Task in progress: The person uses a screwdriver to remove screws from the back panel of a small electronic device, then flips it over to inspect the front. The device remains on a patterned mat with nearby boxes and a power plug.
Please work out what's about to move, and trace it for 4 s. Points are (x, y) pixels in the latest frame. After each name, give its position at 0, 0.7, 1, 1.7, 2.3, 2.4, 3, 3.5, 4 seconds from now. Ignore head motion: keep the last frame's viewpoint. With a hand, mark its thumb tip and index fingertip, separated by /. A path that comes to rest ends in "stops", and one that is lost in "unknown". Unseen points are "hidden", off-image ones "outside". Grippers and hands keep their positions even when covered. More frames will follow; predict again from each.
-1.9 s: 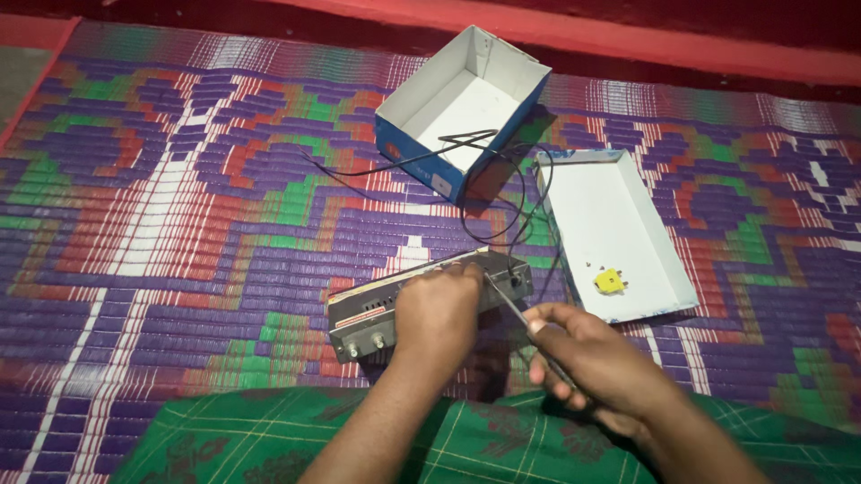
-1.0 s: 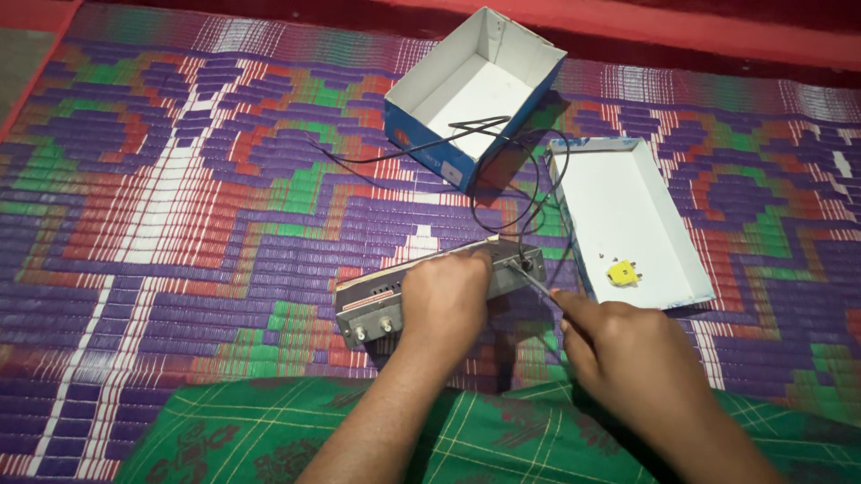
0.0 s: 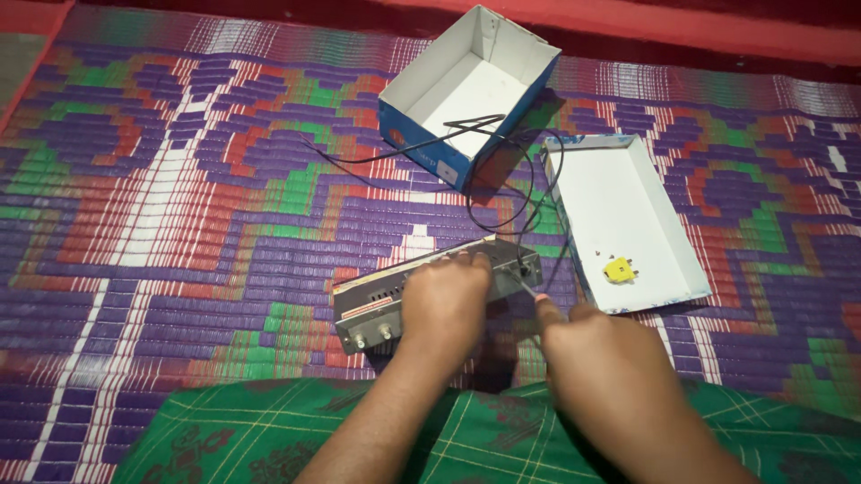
screwdriver with dark handle: (540, 298) (557, 324) (569, 325) (567, 321) (566, 293) (561, 292) (553, 286) (532, 294) (532, 299)
right hand: (567, 348)/(548, 298) (556, 326)/(532, 308) (574, 312)/(533, 302) (553, 339)/(548, 311) (567, 317)/(559, 287) (566, 318)/(558, 288) (584, 310)/(550, 283) (564, 331)/(540, 289) (557, 339)/(543, 299)

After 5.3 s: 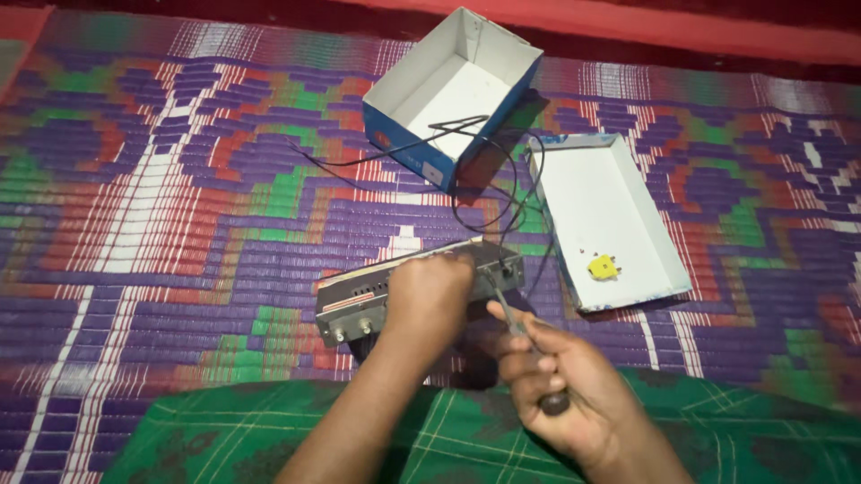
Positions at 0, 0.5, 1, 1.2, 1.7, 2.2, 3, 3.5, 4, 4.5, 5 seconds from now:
gray metal electronic device: (418, 290) (426, 288) (425, 288) (425, 286) (423, 286) (420, 287) (412, 284) (411, 284) (413, 264) (412, 250) (416, 247)
screwdriver with dark handle: (522, 340) (542, 301) (522, 290) (521, 288) (516, 283) (508, 280) (508, 326) (509, 316) (514, 303) (525, 277) (541, 258)
left hand: (455, 290)/(455, 281) (455, 292)/(461, 281) (455, 290)/(459, 281) (456, 285)/(459, 280) (460, 294)/(458, 278) (455, 287)/(457, 273) (448, 284)/(448, 266) (442, 280)/(444, 269) (456, 284)/(431, 236) (451, 265)/(440, 220) (446, 267)/(429, 219)
right hand: (529, 326)/(497, 315) (546, 331)/(538, 291) (543, 330)/(522, 285) (542, 322)/(523, 285) (564, 330)/(519, 276) (533, 308)/(528, 285) (507, 310)/(493, 289) (514, 300)/(498, 280) (517, 282)/(493, 260) (520, 279)/(509, 244) (540, 261)/(528, 224)

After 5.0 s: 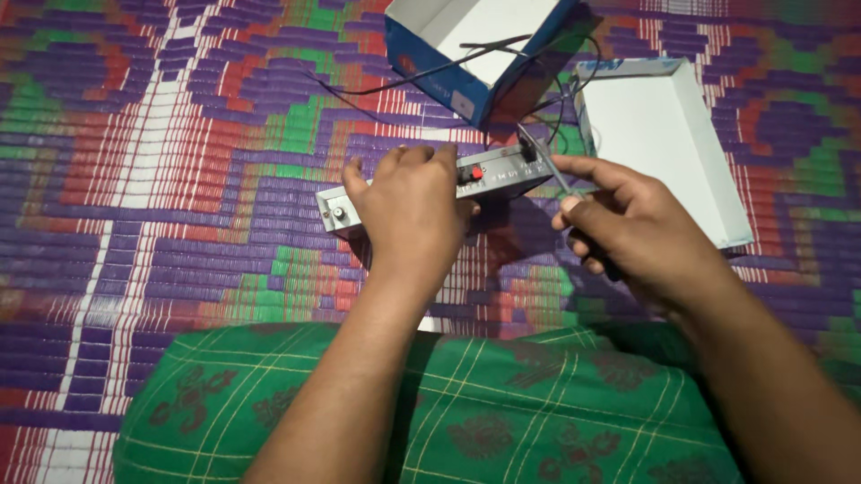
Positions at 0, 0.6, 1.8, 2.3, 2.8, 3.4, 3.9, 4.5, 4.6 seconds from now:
gray metal electronic device: (433, 190) (441, 220) (442, 221) (440, 226) (437, 228) (442, 216) stops
screwdriver with dark handle: (572, 202) (596, 207) (603, 210) (596, 214) (567, 218) (556, 218) (546, 218) (575, 220) (577, 227)
left hand: (466, 212)/(448, 158) (446, 239)/(454, 201) (440, 230)/(449, 210) (444, 235)/(449, 211) (441, 235)/(449, 218) (449, 218)/(464, 199) (452, 219)/(463, 204) (448, 220)/(457, 205) (446, 221)/(455, 208)
right hand: (570, 205)/(558, 164) (583, 223)/(586, 195) (598, 225)/(608, 197) (581, 225)/(590, 195) (559, 235)/(582, 225) (555, 231)/(581, 239) (557, 249)/(568, 245) (570, 214)/(582, 241) (574, 221)/(582, 240)

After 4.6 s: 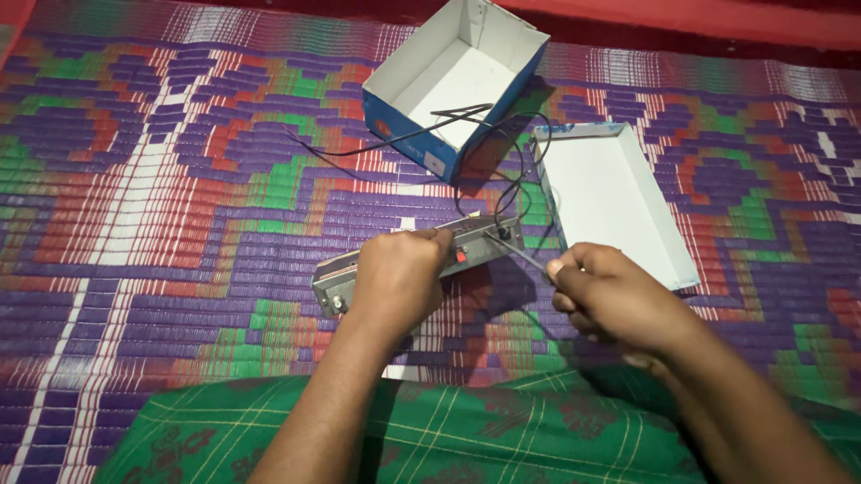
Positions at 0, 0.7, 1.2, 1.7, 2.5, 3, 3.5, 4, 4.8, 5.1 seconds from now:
gray metal electronic device: (418, 263) (428, 261) (425, 249) stops
screwdriver with dark handle: (553, 273) (526, 276) (576, 247) (571, 254) (563, 250) (562, 248) (546, 244) (544, 250) (571, 234) (576, 217)
left hand: (427, 268)/(436, 255) (442, 275)/(455, 246) (431, 261)/(449, 227) (442, 264)/(446, 228) (444, 262)/(448, 224) (374, 297)/(367, 212) (366, 264)/(388, 237) (365, 259)/(387, 235) (369, 263)/(384, 239) (374, 262)/(386, 241)
right hand: (550, 268)/(559, 286) (540, 269)/(539, 283) (575, 262)/(584, 241) (570, 276)/(569, 247) (568, 270)/(562, 244) (565, 268)/(560, 240) (544, 262)/(546, 244) (550, 257)/(560, 269) (584, 242)/(584, 227) (590, 228)/(599, 198)

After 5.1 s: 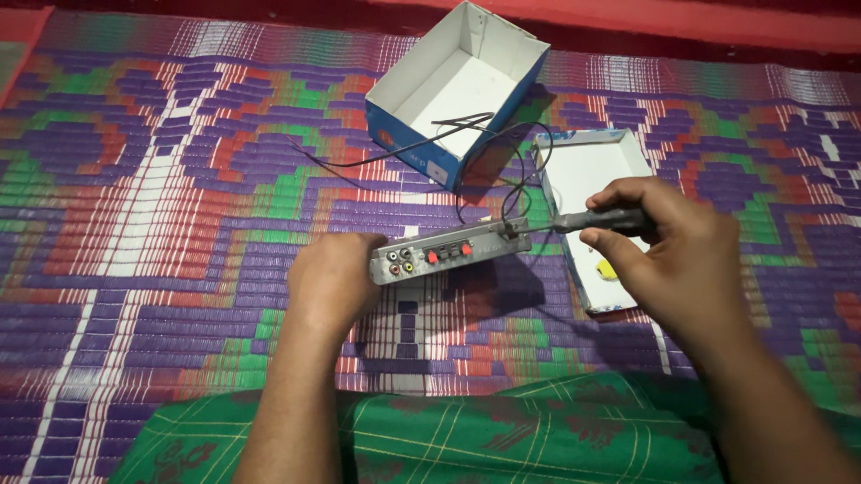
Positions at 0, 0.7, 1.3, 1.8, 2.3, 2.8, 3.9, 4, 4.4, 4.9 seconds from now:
screwdriver with dark handle: (576, 222) (566, 227) (553, 230) (547, 230) (545, 229) (565, 232) (571, 219) (569, 221) stops
left hand: (375, 269)/(387, 247) (374, 269)/(388, 248) (399, 280)/(420, 228) (404, 276)/(424, 244) (407, 274)/(423, 247) (407, 269)/(423, 244) (403, 276)/(423, 241) (405, 276)/(423, 241) (404, 278)/(422, 244) (406, 275)/(425, 237)
right hand: (589, 233)/(598, 203) (583, 231)/(586, 209) (572, 235)/(570, 216) (562, 236)/(564, 225) (547, 232)/(559, 230) (531, 241)/(584, 235) (576, 230)/(588, 199) (573, 232)/(585, 201) (574, 228)/(589, 200) (579, 231)/(576, 203)

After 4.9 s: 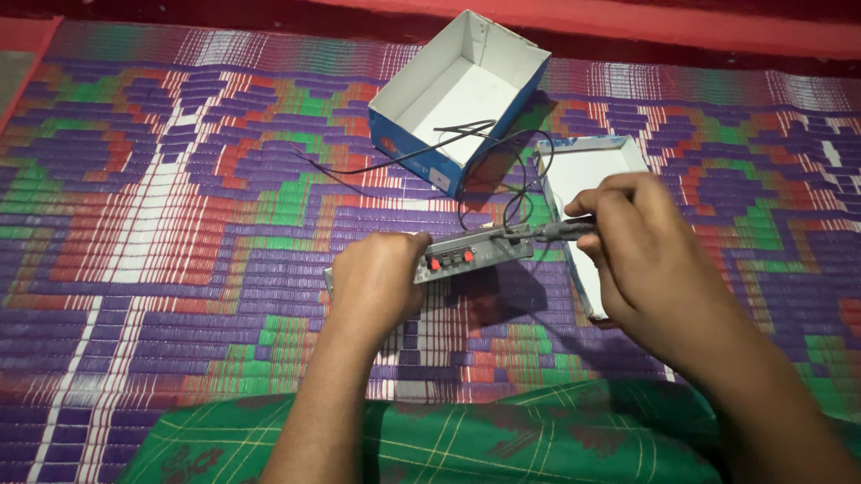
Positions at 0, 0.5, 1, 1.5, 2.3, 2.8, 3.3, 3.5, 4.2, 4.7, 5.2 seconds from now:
screwdriver with dark handle: (565, 230) (566, 227) (562, 222) (518, 239) (578, 214) (570, 217) (568, 217) (568, 217) (560, 222) stops
left hand: (407, 280)/(426, 242) (406, 274)/(425, 241) (404, 276)/(422, 242) (433, 296)/(424, 259) (406, 271)/(427, 240) stops
right hand: (580, 236)/(576, 208) (594, 229)/(584, 212) (563, 235)/(590, 210) (513, 269)/(559, 269) (611, 207)/(635, 188) (596, 212)/(622, 190) (596, 209)/(619, 190) (596, 213)/(619, 192) (586, 227)/(593, 187) (577, 227)/(609, 195) (571, 237)/(620, 220)

